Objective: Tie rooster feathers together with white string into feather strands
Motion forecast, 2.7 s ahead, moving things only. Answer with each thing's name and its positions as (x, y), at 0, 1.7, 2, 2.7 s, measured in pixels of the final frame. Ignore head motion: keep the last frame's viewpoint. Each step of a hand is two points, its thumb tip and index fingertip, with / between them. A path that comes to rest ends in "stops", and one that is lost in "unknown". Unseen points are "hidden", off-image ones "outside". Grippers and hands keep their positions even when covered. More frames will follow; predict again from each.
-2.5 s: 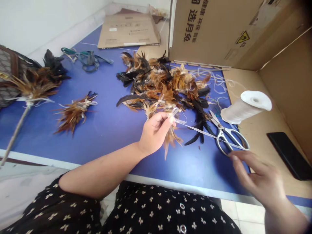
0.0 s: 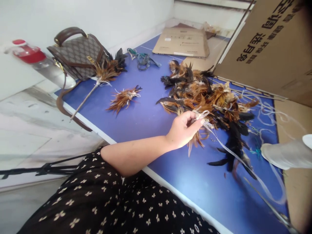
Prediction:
tied light-brown feather strand: (196, 133) (198, 120) stops
length of white string: (229, 151) (244, 177) stops
left hand: (207, 121)/(199, 123) (213, 152)/(216, 151) (212, 150)/(217, 150) (211, 151)/(216, 153)

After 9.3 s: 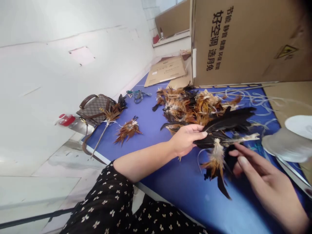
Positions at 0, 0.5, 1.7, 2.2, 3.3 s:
bunch of long black feathers: (225, 127) (256, 175) (237, 176) (231, 176) (223, 176)
small brown and black feather tuft: (216, 162) (231, 209) stops
left hand: (211, 136)/(208, 133) (203, 140)/(204, 136) (255, 162)/(246, 164) (251, 161)/(243, 157) (253, 167)/(238, 165)
right hand: (239, 159)/(233, 151) (277, 171)/(264, 175) (247, 166)/(232, 149) (233, 169)/(238, 144) (253, 162)/(251, 164)

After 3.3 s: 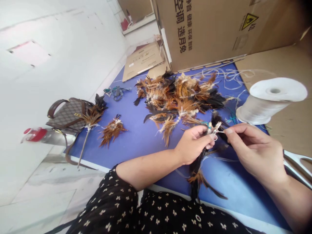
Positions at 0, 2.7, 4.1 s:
bunch of long black feathers: (202, 150) (196, 145) (200, 148)
left hand: (224, 135)/(215, 137) (215, 133)/(213, 138) (216, 136)/(213, 133)
right hand: (226, 131)/(225, 134) (232, 132)/(233, 126) (222, 134)/(221, 135)

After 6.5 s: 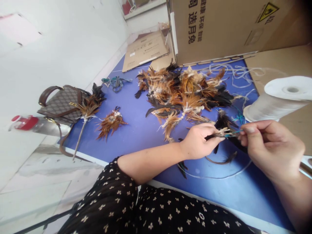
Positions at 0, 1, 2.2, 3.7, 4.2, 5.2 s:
bunch of long black feathers: (206, 139) (204, 138) (205, 144) (202, 147) (203, 149) (200, 153)
left hand: (228, 140)/(222, 141) (226, 135)/(217, 140) (228, 147)/(216, 147) (221, 128)/(221, 136) (226, 133)/(222, 141) (226, 135)/(221, 145)
right hand: (242, 126)/(241, 129) (234, 133)/(232, 136) (223, 146)/(222, 147) (234, 130)/(231, 116) (224, 136)/(220, 126) (223, 140)/(216, 129)

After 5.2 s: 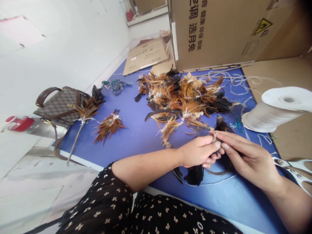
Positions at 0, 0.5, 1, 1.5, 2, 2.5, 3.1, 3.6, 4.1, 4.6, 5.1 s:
bunch of long black feathers: (200, 159) (202, 162) (202, 161) (200, 161) (199, 163) (199, 161) (197, 137) (165, 115) (180, 139) (170, 138) (176, 150)
length of white string: (214, 183) (214, 183) (214, 183) (214, 183) (214, 183) (214, 183) (214, 183) (239, 179) (203, 139) (192, 125) (197, 136)
left hand: (226, 142)/(221, 151) (225, 145)/(219, 153) (226, 142)/(220, 151) (231, 142)/(218, 150) (236, 149)/(226, 158) (231, 142)/(221, 151) (209, 108)/(206, 119) (155, 78)/(164, 79) (206, 117)/(199, 128) (178, 108)/(178, 118) (197, 125)/(193, 133)
right hand: (223, 147)/(215, 135) (224, 147)/(217, 133) (224, 147)/(221, 129) (222, 148)/(214, 131) (224, 146)/(221, 150) (226, 144)/(219, 130) (236, 142)/(230, 130) (188, 183)/(192, 187) (211, 134)/(213, 130) (203, 129)/(206, 131) (203, 136)/(203, 137)

